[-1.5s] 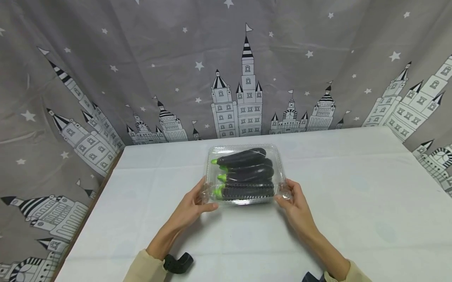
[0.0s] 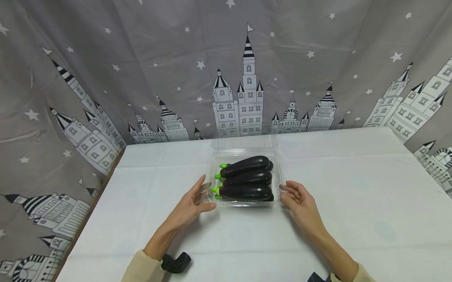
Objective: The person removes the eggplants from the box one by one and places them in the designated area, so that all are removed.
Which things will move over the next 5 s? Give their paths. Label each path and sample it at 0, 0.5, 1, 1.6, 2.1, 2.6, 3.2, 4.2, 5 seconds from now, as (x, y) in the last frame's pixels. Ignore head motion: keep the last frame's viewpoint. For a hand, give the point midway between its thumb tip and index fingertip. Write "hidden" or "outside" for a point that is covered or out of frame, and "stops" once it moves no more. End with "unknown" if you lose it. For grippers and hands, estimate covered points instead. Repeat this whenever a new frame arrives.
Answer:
right hand: (273, 188) (273, 188) (273, 187) (281, 181) (264, 153) (229, 142) (224, 149) (228, 162) (231, 159)

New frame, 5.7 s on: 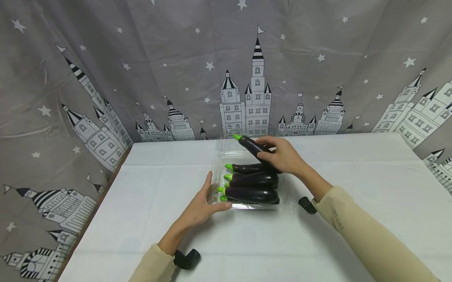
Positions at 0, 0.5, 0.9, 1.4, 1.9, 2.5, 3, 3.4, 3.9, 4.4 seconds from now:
dark eggplant with green stem: (260, 153) (271, 156) (280, 159) (286, 163) (299, 167) (302, 188) (300, 192) (299, 193) (291, 195) (291, 195)
right hand: (248, 148) (258, 145) (266, 150) (274, 156) (287, 159) (289, 178) (286, 181) (286, 182) (288, 179) (290, 180)

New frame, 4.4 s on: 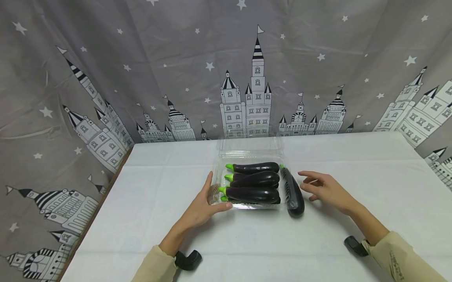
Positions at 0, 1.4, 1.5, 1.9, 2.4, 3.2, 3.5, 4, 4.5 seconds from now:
right hand: (291, 179) (286, 167) (284, 166) (268, 167) (245, 165) (234, 167) (235, 171) (239, 178) (240, 178)

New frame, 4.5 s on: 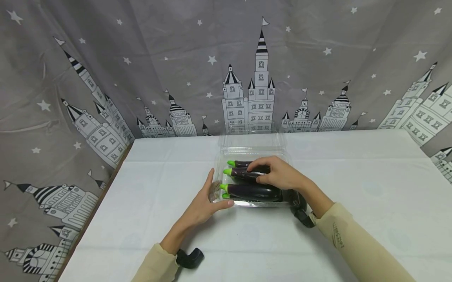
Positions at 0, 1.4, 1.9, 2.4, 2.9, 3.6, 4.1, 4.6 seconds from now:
dark eggplant with green stem: (254, 175) (262, 163) (265, 163) (271, 161) (275, 163) (281, 166) (296, 171) (310, 178)
right hand: (242, 175) (248, 163) (251, 162) (256, 157) (259, 154) (267, 157) (282, 161) (296, 166)

